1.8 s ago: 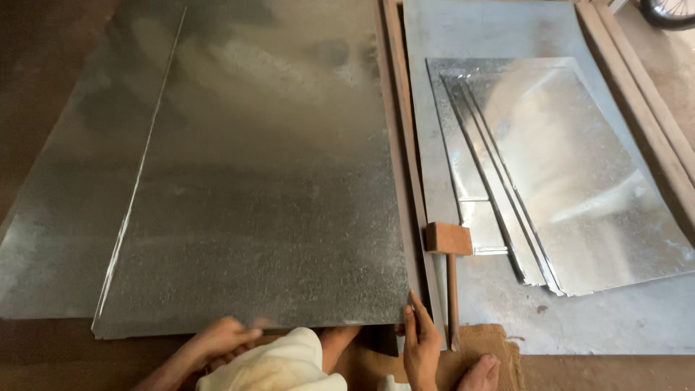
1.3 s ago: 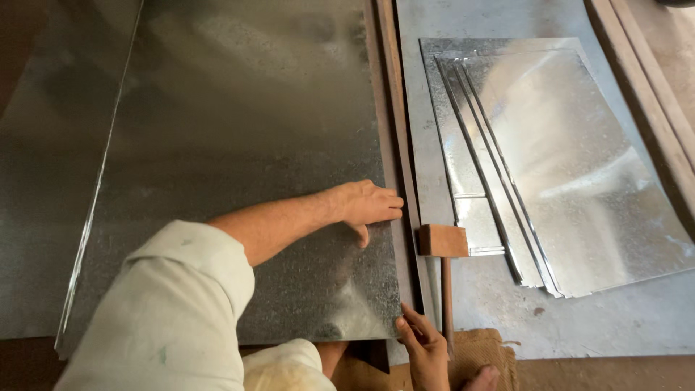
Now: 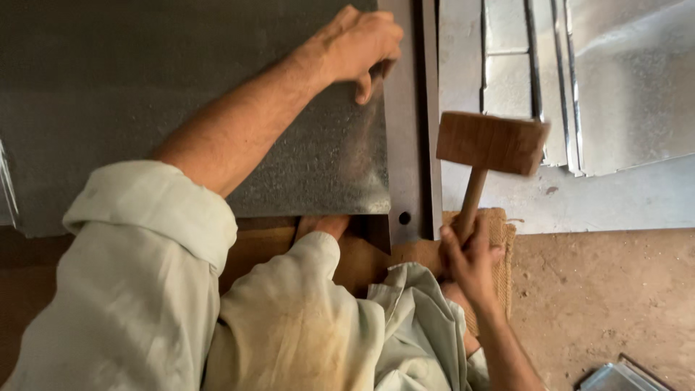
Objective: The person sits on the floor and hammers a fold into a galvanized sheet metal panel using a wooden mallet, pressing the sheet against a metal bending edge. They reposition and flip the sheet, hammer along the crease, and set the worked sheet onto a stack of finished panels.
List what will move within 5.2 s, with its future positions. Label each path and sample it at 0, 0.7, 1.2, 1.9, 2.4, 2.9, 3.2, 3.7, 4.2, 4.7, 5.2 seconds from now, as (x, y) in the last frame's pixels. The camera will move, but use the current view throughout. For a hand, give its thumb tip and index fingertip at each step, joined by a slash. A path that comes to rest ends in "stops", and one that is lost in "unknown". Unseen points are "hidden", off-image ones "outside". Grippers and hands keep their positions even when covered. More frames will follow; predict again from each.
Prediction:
wooden mallet: (486, 157) (476, 214) (589, 242) (457, 209) (424, 223) outside outside outside outside outside outside
large galvanized metal sheet: (195, 81) (196, 86) (201, 85) (197, 61) (193, 72) outside outside outside outside outside outside
left hand: (370, 86)/(379, 70) (377, 89)/(385, 66) (367, 97)/(377, 73) (369, 84)/(371, 71) (374, 85)/(374, 67) (389, 23)/outside (376, 26)/outside (375, 27)/outside (374, 30)/outside stops
right hand: (444, 226)/(452, 224) (458, 291)/(446, 290) (471, 259)/(462, 264) (454, 276)/(443, 279) (448, 266)/(450, 269) (439, 54)/(434, 83) outside outside outside outside outside

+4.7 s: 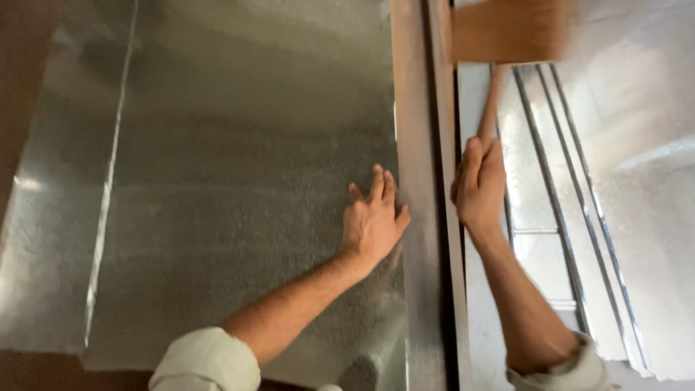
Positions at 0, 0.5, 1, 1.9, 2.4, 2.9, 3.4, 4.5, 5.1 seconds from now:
wooden mallet: (505, 46) (501, 62) (444, 108) (521, 260) (462, 290) (613, 174) (479, 133) (553, 273) (573, 245)
large galvanized metal sheet: (252, 157) (251, 159) (248, 159) (242, 205) (247, 214) (244, 200) (243, 187) (242, 197) (247, 200)
left hand: (402, 210)/(383, 173) (405, 207)/(386, 173) (408, 204)/(389, 171) (385, 195)/(385, 176) (385, 193)/(385, 172) (381, 197)/(379, 174) (381, 200)/(382, 181) stops
right hand: (459, 144)/(459, 159) (472, 151)/(465, 175) (473, 162)/(451, 189) (479, 335)/(475, 360) (464, 377)/outside (527, 230)/(500, 240) (462, 226)/(462, 243) (497, 356)/(482, 367) (491, 303)/(471, 311)

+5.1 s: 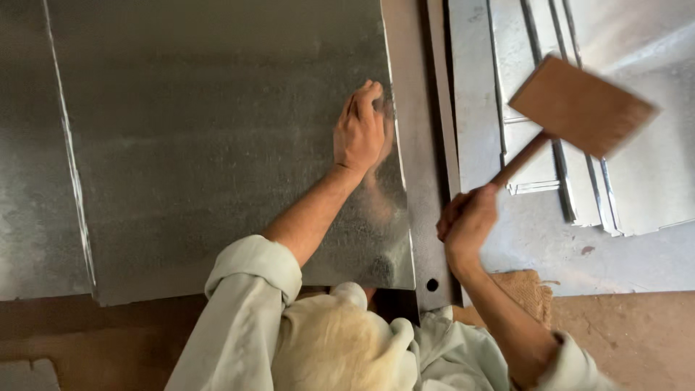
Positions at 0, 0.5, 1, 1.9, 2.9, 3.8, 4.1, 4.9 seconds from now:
wooden mallet: (569, 117) (541, 49) (506, 16) (554, 87) (487, 17) (453, 180) (485, 207) (589, 237)
large galvanized metal sheet: (228, 114) (229, 101) (222, 96) (219, 140) (223, 135) (224, 151) (224, 155) (227, 165)
left hand: (373, 106)/(375, 84) (381, 112)/(379, 100) (416, 145)/(401, 142) (375, 105)/(369, 82) (384, 115)/(382, 97) (428, 234)/(386, 170) (410, 253)/(385, 170) (404, 247)/(389, 158)
right hand: (488, 187)/(468, 200) (473, 139)/(455, 164) (463, 92)/(447, 129) (496, 138)/(470, 170) (475, 86)/(460, 127) (455, 251)/(452, 269) (489, 291)/(477, 310) (509, 301)/(486, 310)

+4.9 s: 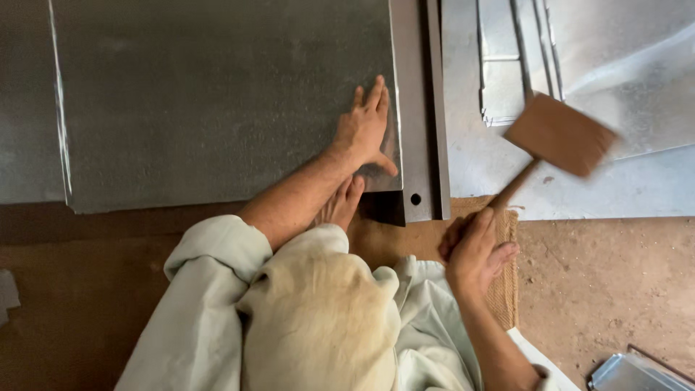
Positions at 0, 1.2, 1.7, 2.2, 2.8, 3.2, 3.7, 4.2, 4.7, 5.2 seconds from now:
wooden mallet: (552, 146) (494, 53) (501, 37) (546, 89) (546, 134) (483, 156) (474, 187) (589, 85) (451, 35) (566, 243)
large galvanized metal sheet: (226, 76) (205, 87) (201, 73) (205, 90) (207, 93) (205, 100) (226, 137) (200, 102) (191, 74) outside
left hand: (390, 175)/(381, 87) (395, 165)/(381, 74) (398, 163)/(385, 73) (398, 158)/(385, 70) (397, 160)/(387, 72) (396, 161)/(388, 73) (399, 159)/(390, 71) (421, 164)/(378, 100) (411, 165)/(376, 106) (354, 290)/(371, 261)
right hand: (483, 210)/(462, 224) (474, 117)/(457, 145) (469, 101)/(450, 136) (476, 137)/(458, 169) (483, 192)/(467, 212) (475, 217)/(469, 229) (505, 246)/(473, 262) (496, 179)/(486, 188) (459, 132)/(468, 144) (606, 267)/(601, 253)

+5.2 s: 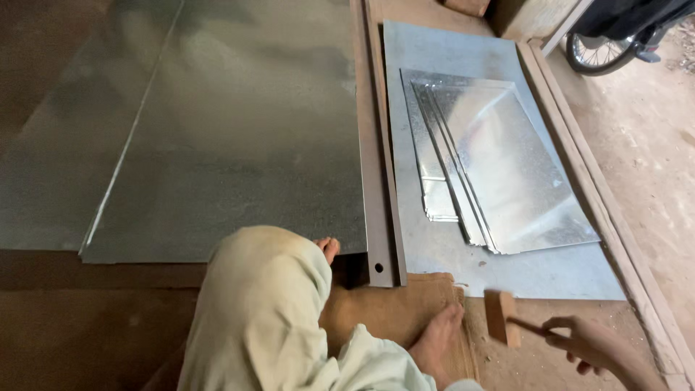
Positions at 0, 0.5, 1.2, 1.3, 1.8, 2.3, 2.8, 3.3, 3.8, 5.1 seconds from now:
wooden mallet: (508, 320) hidden hidden hidden (460, 157) (361, 66) (380, 43) (366, 21) (366, 24) (366, 56)
large galvanized metal sheet: (250, 109) (250, 109) (257, 72) (257, 75) (259, 69) (271, 60) (275, 63) (276, 62) (267, 73) (274, 58)
left hand: (329, 319)/(343, 306) (260, 311)/(275, 283) (340, 220)/(365, 203) (348, 220)/(365, 208) (338, 141)/(321, 118) (352, 82)/(329, 61) (348, 85)/(331, 64) (352, 80)/(335, 58) (349, 73)/(337, 50) (350, 64)/(340, 49)
right hand: (542, 338)/(538, 328) (397, 204)/(421, 182) (372, 169)/(379, 152) (369, 173)/(376, 155) (369, 173)/(379, 167) (341, 101)/(354, 108) (367, 69)/(364, 80) (367, 47)/(367, 60) (364, 53)/(364, 66) (348, 91)/(359, 94)

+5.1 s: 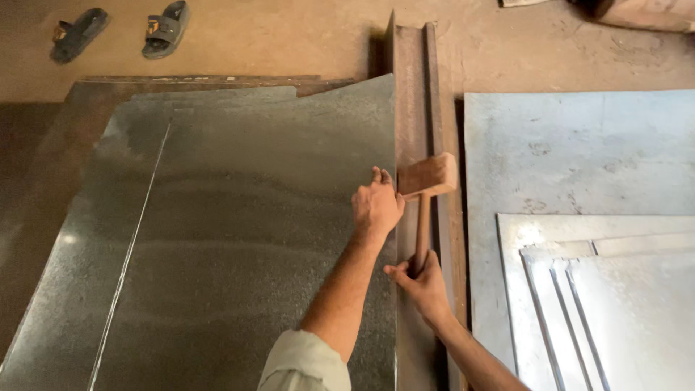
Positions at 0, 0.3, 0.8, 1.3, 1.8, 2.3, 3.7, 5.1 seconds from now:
wooden mallet: (426, 187) (429, 187) (425, 109) (432, 193) (429, 186) (424, 76) (519, 74) (421, 107)
large galvanized metal sheet: (258, 250) (261, 253) (267, 241) (264, 246) (269, 240) (273, 238) (278, 225) (271, 227)
left hand: (398, 196)/(381, 169) (396, 201)/(384, 173) (397, 202)/(385, 175) (388, 182)/(386, 178) (392, 187)/(387, 178) (394, 189)/(387, 178) (394, 194)/(387, 177) (396, 216)/(370, 182)
right hand: (392, 266)/(414, 260) (398, 268)/(418, 261) (419, 170)/(422, 182) (387, 269)/(407, 262) (400, 254)/(413, 253) (434, 123)/(443, 137) (451, 121)/(440, 142) (436, 160)/(443, 172)

